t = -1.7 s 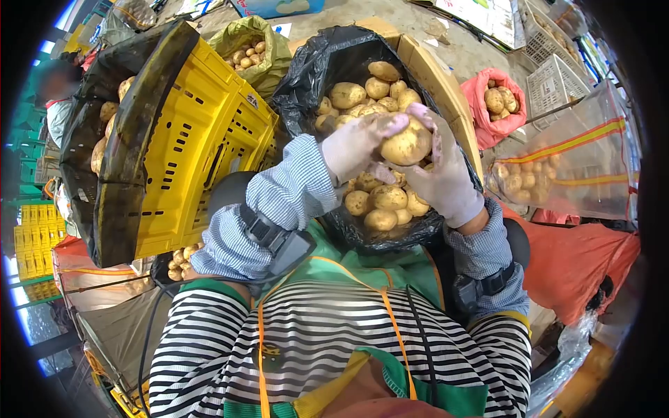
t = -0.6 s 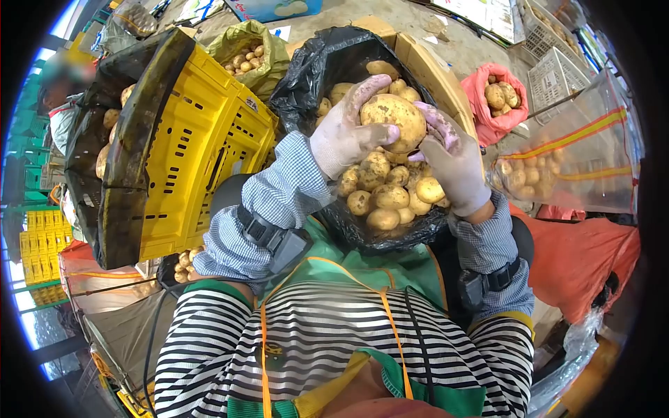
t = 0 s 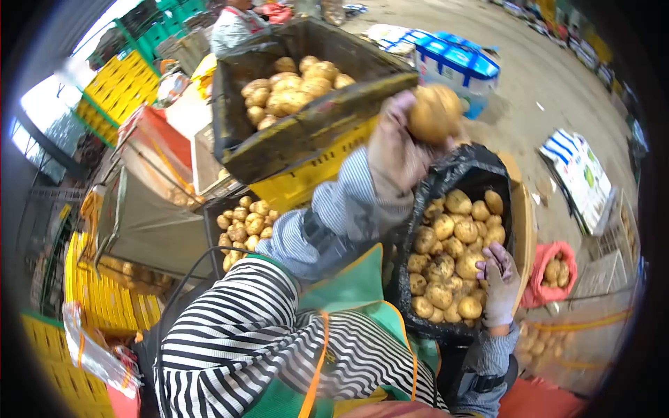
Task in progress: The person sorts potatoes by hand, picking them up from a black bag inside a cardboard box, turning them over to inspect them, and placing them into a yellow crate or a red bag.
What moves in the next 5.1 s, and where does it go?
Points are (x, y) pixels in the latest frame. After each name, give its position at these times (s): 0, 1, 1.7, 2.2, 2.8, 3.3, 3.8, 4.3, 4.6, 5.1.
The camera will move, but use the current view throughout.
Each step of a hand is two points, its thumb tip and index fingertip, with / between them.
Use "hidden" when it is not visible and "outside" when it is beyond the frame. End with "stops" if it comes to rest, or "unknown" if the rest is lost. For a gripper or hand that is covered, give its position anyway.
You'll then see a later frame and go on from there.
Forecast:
large yellow potato with dark patches: (435, 114) (294, 99) stops
large oval potato: hidden hidden (479, 243) (485, 253) (488, 243) (504, 236) (491, 236) (490, 231) stops
left hand: (403, 93)/(436, 94) (471, 145)/(475, 150) (473, 151)/(480, 156) (495, 243)/(509, 225) (504, 238)/(501, 232) (506, 224)/(503, 206) (509, 207)/(514, 210) (496, 242)/(506, 214) (500, 244)/(508, 209) (502, 233)/(502, 203)
right hand: (491, 261)/(495, 246) (429, 251)/(432, 232) (463, 251)/(493, 215) (482, 263)/(520, 231) (484, 259)/(517, 224) (533, 244)/(513, 224) (527, 236)/(499, 222) (502, 244)/(506, 231) (497, 253)/(511, 230) (503, 250)/(513, 227)

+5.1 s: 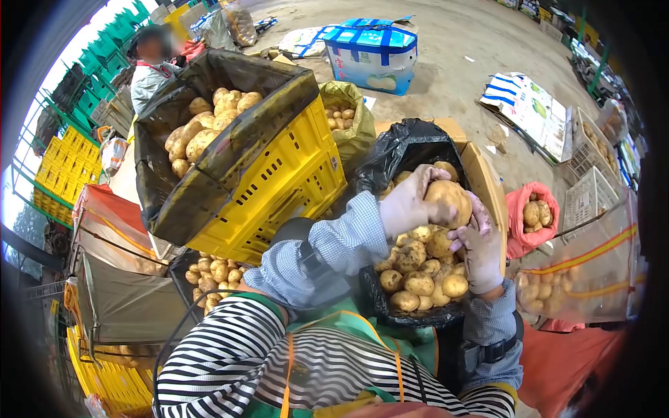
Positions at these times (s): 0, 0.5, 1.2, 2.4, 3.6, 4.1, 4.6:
large oval potato: (447, 204) (449, 208) (229, 96) stops
large broad speckled potato: hidden hidden (453, 224) (448, 226) (471, 219) (462, 214) (465, 218)
left hand: (454, 212)/(445, 177) (450, 218)/(453, 194) (371, 109)/(386, 112) (431, 166)/(431, 156) (454, 228)/(467, 188) (451, 225)/(457, 185) (462, 234)/(461, 182)
right hand: (462, 227)/(467, 197) (473, 220)/(473, 205) (450, 224)/(459, 204) (460, 223)/(451, 213) (491, 223)/(470, 204) (485, 223)/(469, 205) (457, 241)/(489, 200)

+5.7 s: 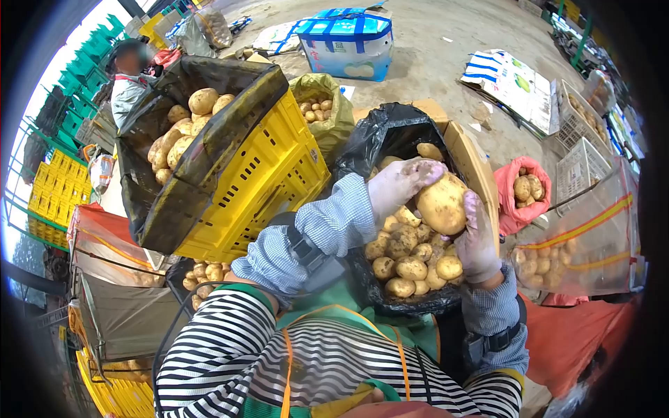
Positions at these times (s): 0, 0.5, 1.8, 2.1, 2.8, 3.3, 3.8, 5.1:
large broad speckled potato: (443, 203) (447, 199) (437, 185) (440, 186) (434, 192) (433, 195) (369, 140) (204, 100)
left hand: (426, 189)/(443, 172) (442, 204)/(452, 174) (426, 162)/(446, 166) (427, 165)/(436, 163) (434, 198)/(443, 180) (436, 196)/(446, 167) (305, 134)/(334, 106) (403, 149)/(405, 154)
right hand: (474, 198)/(452, 185) (477, 191)/(438, 192) (468, 198)/(446, 202) (444, 217)/(478, 172) (473, 193)/(440, 193) (482, 192)/(444, 187) (483, 195)/(450, 207) (407, 274)/(410, 263)

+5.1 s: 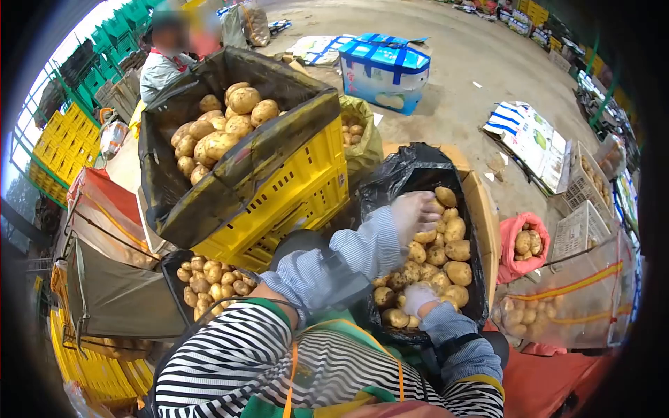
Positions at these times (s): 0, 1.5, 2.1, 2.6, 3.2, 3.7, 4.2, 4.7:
large dirt-streaked potato: hidden (482, 239) (477, 245) (464, 251) (469, 249) (484, 242) (520, 262) (514, 267)
left hand: (430, 194)/(431, 198) (472, 257)/(479, 214) (463, 268)/(480, 211) (473, 244)/(466, 205) (461, 225)/(470, 208) (441, 194)/(447, 194) (460, 185)/(458, 193) (461, 183)/(459, 190)
right hand: (406, 306)/(411, 297) (490, 263)/(499, 226) (469, 274)/(502, 226) (450, 278)/(486, 234) (473, 281)/(485, 228) (507, 260)/(490, 231) (524, 258)/(522, 263) (520, 265)/(519, 271)

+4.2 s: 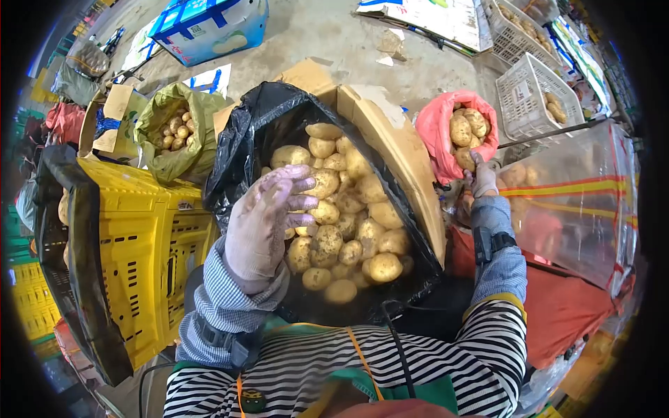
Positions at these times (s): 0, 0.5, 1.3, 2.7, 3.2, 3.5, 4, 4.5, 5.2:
large oblong golden potato: hidden hidden hidden (389, 184) (377, 178) (386, 182) (365, 189) (346, 176) (358, 189)
left hand: (283, 174)/(299, 170) (292, 158)/(306, 155) (297, 153)/(311, 151) (280, 279)/(286, 234) (343, 299)/(320, 240) (334, 313)/(334, 227) (293, 302)/(358, 258) (295, 321)/(312, 266) (310, 351)/(302, 268)
right hand: (470, 152)/(470, 157) (468, 157)/(470, 160) (499, 140)/(501, 136) (366, 276)/(355, 222) (378, 296)/(375, 236) (395, 320)/(401, 249) (368, 338)/(406, 276) (373, 309)/(380, 263) (348, 324)/(374, 262)

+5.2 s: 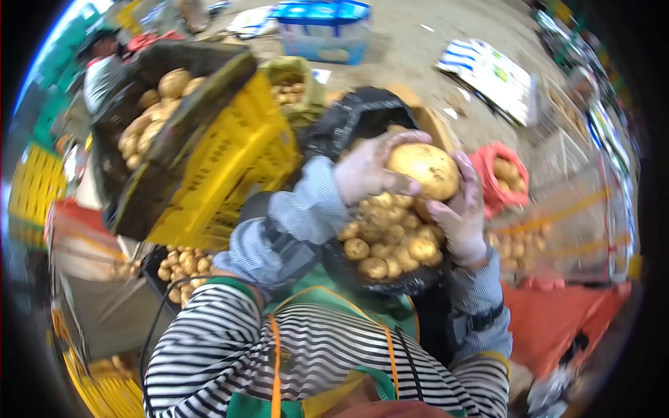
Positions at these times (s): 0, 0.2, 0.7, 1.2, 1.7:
large oblong golden potato: (422, 171) (347, 72) (154, 94) stops
yellow potato: hidden hidden hidden (427, 234) (410, 191)
left hand: (417, 188)/(422, 138) (270, 80)/(300, 51) (186, 24)/(203, 20) (376, 111)/(378, 112) (387, 140)/(388, 136)
right hand: (430, 201)/(455, 156) (440, 182)/(443, 156) (398, 201)/(400, 187) (407, 248)/(413, 229) (400, 194)/(412, 171)

